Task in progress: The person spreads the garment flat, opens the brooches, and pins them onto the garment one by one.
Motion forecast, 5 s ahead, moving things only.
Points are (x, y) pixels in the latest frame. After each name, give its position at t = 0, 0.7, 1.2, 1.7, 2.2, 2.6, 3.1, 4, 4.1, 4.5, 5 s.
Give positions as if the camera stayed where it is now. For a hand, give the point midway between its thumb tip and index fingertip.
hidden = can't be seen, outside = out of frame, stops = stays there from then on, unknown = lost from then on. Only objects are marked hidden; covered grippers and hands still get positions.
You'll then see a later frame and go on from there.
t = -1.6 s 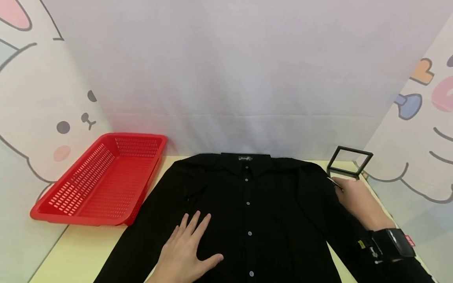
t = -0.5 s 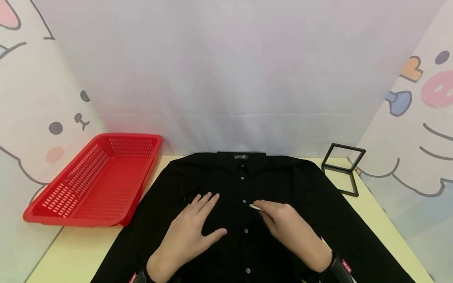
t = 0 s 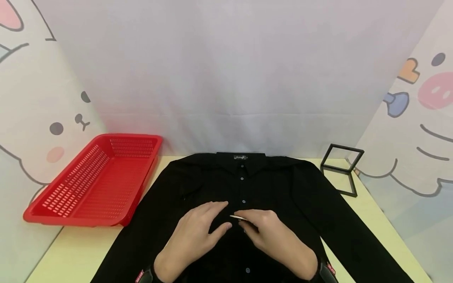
round white pin brooch: (239, 218) (235, 222) (236, 215) (238, 210) (234, 205) stops
left hand: (233, 214) (231, 223) (231, 214) (235, 211) (233, 205) (234, 202) (234, 200) (235, 201) stops
right hand: (239, 220) (233, 225) (231, 217) (236, 212) (239, 209) (240, 206) (241, 204) (238, 208) stops

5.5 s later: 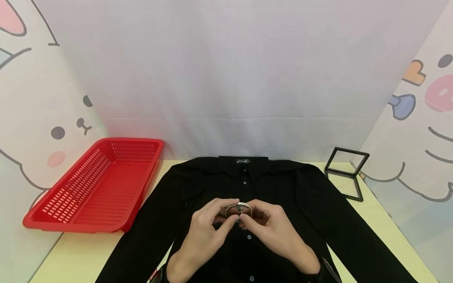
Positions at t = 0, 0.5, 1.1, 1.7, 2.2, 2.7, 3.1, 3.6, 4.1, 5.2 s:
round white pin brooch: (239, 210) (239, 210) (239, 210) (239, 210) (239, 211) (239, 211) (238, 211) (236, 213) (229, 217) (201, 211)
left hand: (242, 209) (242, 210) (242, 211) (242, 210) (243, 212) (243, 211) (241, 209) (242, 213) (235, 217) (207, 212)
right hand: (243, 215) (242, 215) (243, 216) (243, 215) (243, 217) (243, 217) (241, 215) (241, 219) (251, 220) (261, 208)

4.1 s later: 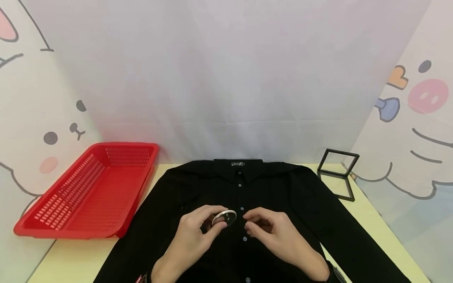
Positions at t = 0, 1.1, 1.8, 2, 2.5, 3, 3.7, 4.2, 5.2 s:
round white pin brooch: (224, 218) (197, 213) (204, 210) (205, 210) (209, 200) (209, 190) stops
left hand: (230, 218) (203, 214) (210, 208) (212, 208) (215, 200) (213, 189) (213, 187) (213, 191) (212, 191)
right hand: (247, 221) (256, 209) (250, 204) (249, 205) (240, 199) (234, 193) (223, 188) (223, 193) (223, 194)

